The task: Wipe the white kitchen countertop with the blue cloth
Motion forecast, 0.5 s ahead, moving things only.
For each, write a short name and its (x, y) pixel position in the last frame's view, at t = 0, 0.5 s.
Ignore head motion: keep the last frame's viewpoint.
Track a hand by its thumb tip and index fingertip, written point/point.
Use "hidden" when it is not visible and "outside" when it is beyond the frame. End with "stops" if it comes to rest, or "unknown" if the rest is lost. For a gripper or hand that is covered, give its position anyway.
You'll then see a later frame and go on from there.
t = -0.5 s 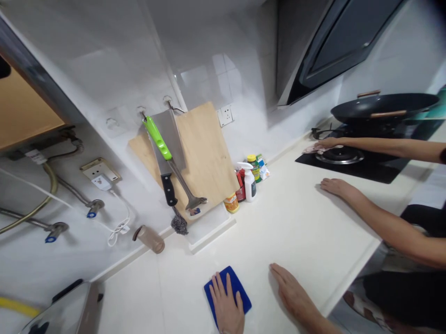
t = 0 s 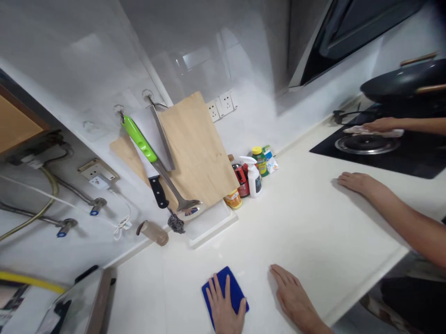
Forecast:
blue cloth: (224, 297) (204, 324)
left hand: (238, 302)/(226, 279) (215, 328)/(204, 305)

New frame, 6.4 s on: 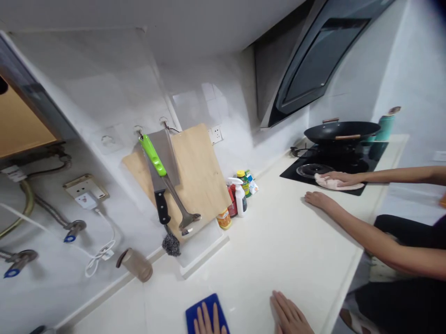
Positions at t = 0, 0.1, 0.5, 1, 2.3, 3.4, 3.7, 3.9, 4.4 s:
blue cloth: hidden (224, 318) (243, 323) (241, 318) (211, 296) (237, 320) (235, 308) (227, 279) (199, 301)
right hand: (282, 323)/(271, 299) (282, 324)/(271, 300) (283, 322)/(269, 301) (234, 332)/(220, 313) (200, 308)/(197, 283) (241, 299)/(234, 283) (235, 327)/(217, 311) (224, 291)/(212, 278) (192, 326)/(182, 305)

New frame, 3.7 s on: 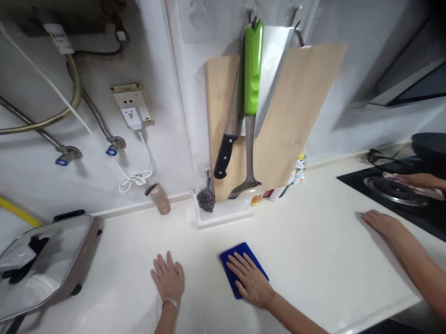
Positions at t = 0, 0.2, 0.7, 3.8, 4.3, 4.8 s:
blue cloth: (243, 270) (240, 245) (208, 248) (291, 221) (285, 211) (271, 233)
right hand: (238, 283)/(226, 265) (234, 252)/(226, 237) (198, 263)/(193, 244) (283, 218)/(282, 208) (277, 209)/(278, 200) (260, 231)/(262, 219)

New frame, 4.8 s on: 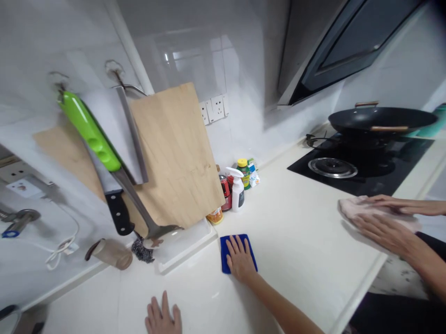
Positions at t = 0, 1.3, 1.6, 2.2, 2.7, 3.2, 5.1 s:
blue cloth: (238, 254) hidden hidden (216, 272) (215, 264) (156, 312) (148, 275)
right hand: (226, 256)/(226, 240) (271, 323)/(262, 300) (270, 326)/(262, 304) (271, 325)/(263, 304) (273, 326)/(266, 305) outside/(267, 312) unknown

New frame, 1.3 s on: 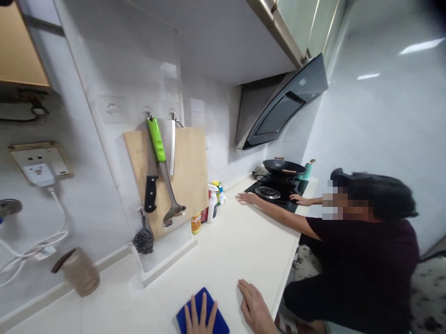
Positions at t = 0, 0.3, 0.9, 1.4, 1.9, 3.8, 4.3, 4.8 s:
blue cloth: hidden hidden (200, 274) (198, 268) (139, 327) (124, 295) outside outside
right hand: (247, 302)/(239, 285) (246, 307)/(239, 289) (246, 308)/(240, 289) (248, 307)/(242, 290) (249, 314)/(243, 296) unknown

